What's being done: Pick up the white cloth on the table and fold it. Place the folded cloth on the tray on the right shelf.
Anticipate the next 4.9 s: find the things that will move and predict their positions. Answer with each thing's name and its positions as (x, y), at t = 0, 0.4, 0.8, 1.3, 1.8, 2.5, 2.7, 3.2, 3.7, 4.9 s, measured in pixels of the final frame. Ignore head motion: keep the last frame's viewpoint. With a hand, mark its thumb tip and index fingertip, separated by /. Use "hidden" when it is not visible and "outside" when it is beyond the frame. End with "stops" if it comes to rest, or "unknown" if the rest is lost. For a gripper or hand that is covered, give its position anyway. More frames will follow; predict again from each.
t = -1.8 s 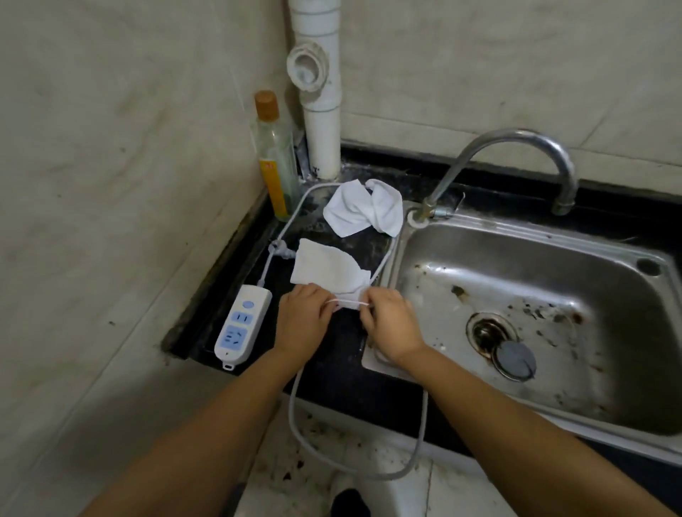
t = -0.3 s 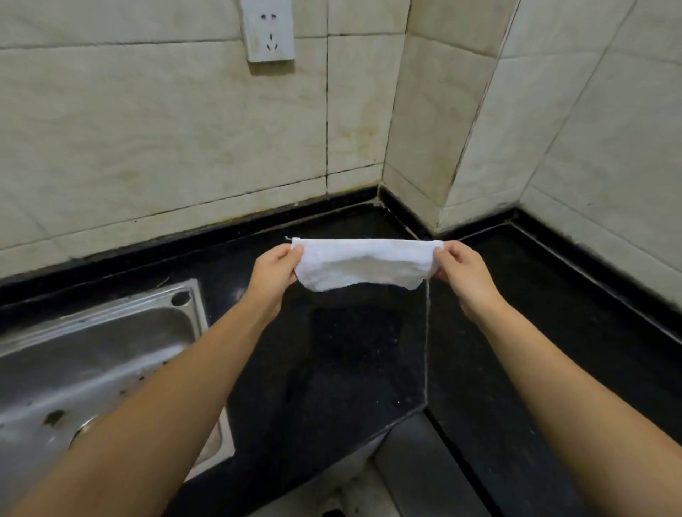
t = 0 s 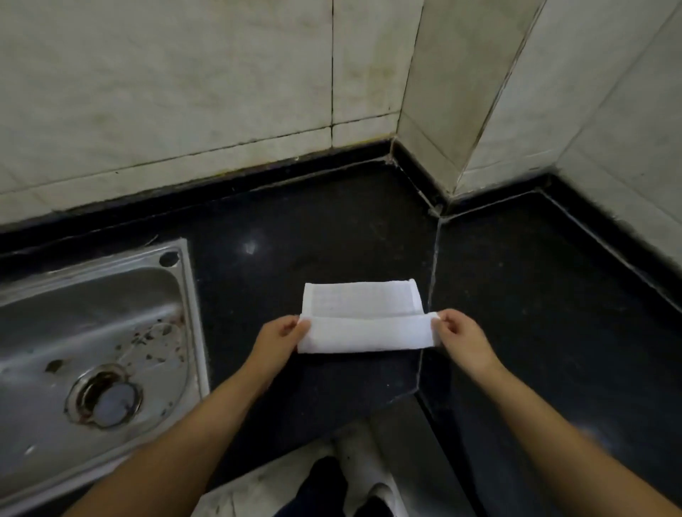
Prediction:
white cloth: (364, 318) (367, 313) (360, 316) (353, 287) (326, 312) (328, 323) (328, 323) (418, 331) outside hidden
left hand: (307, 322)/(314, 332) (312, 289)/(311, 298) (308, 326)/(285, 309) (305, 277)/(301, 282) (308, 345)/(311, 343) (301, 298)/(295, 291) (305, 311)/(288, 306) (402, 313)/(397, 303) outside unknown
right hand: (433, 319)/(429, 329) (420, 282)/(418, 286) (335, 283)/(335, 265) (327, 251)/(332, 251) (358, 337)/(356, 331) (343, 294)/(348, 283) (343, 298)/(362, 293) (439, 330)/(434, 324) outside unknown

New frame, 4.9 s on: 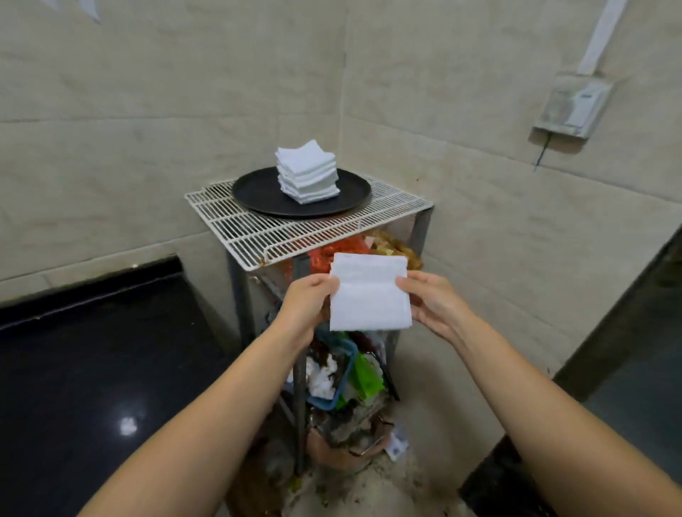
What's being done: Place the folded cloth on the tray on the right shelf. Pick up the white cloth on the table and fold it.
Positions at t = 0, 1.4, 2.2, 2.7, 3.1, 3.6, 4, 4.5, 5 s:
white cloth: (370, 292) (306, 153) hidden hidden hidden hidden hidden hidden hidden
left hand: (337, 281)/(346, 285) (259, 161)/(253, 163) unknown
right hand: (396, 282)/(389, 278) (312, 134)/(310, 127) unknown

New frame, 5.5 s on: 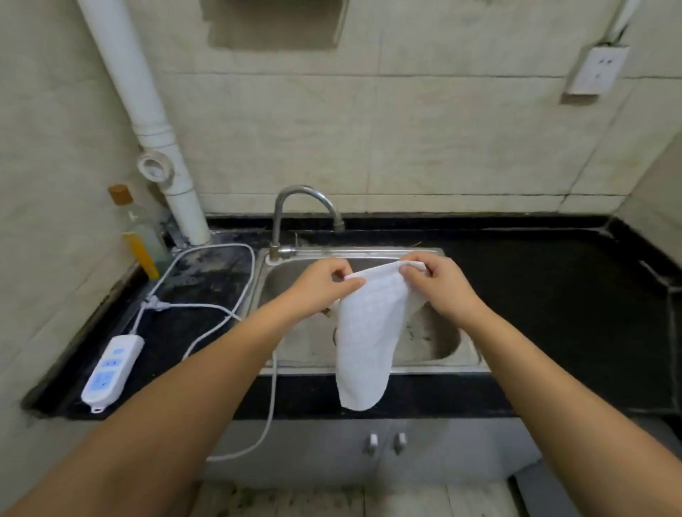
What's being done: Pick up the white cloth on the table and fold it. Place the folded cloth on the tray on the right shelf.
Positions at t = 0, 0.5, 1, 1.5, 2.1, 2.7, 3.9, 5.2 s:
white cloth: (370, 328) (598, 290) (624, 328) (590, 345) (592, 346) (617, 270) (560, 334) hidden
left hand: (364, 280)/(349, 288) (535, 253)/(537, 258) (562, 320)/(567, 322) (535, 319)/(530, 321) (545, 351)/(518, 334) (590, 276)/(596, 275) (537, 324)/(521, 323) unknown
right hand: (403, 268)/(394, 270) (668, 249)/(654, 261) outside/(672, 336) (630, 327)/(626, 333) (534, 330)/(525, 323) (624, 275)/(633, 269) (571, 326)/(577, 326) unknown

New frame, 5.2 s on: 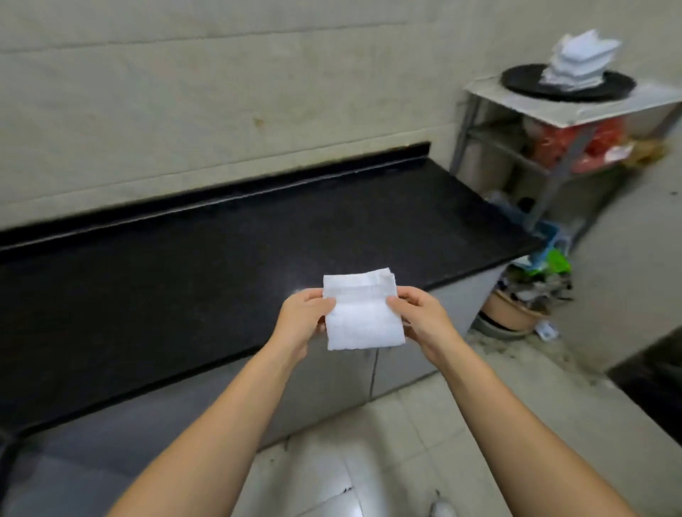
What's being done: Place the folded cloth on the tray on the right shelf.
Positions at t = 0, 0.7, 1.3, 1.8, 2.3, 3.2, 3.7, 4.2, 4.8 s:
white cloth: (363, 310) (651, 147) (608, 25) (580, 44) stops
left hand: (332, 305)/(340, 299) (608, 140)/(611, 142) (584, 23)/(584, 20) (556, 45)/(557, 44) (548, 56)/(560, 65) (539, 39)/(555, 56) (554, 50)/(564, 60) (543, 48)/(557, 60) (551, 56)/(560, 66)
right hand: (389, 301)/(381, 298) (664, 145)/(667, 143) (618, 17)/(612, 19) (584, 38)/(581, 38) (592, 46)/(576, 60) (606, 61)/(585, 72) (603, 63)/(607, 71) (611, 51)/(603, 69) (586, 43)/(587, 53)

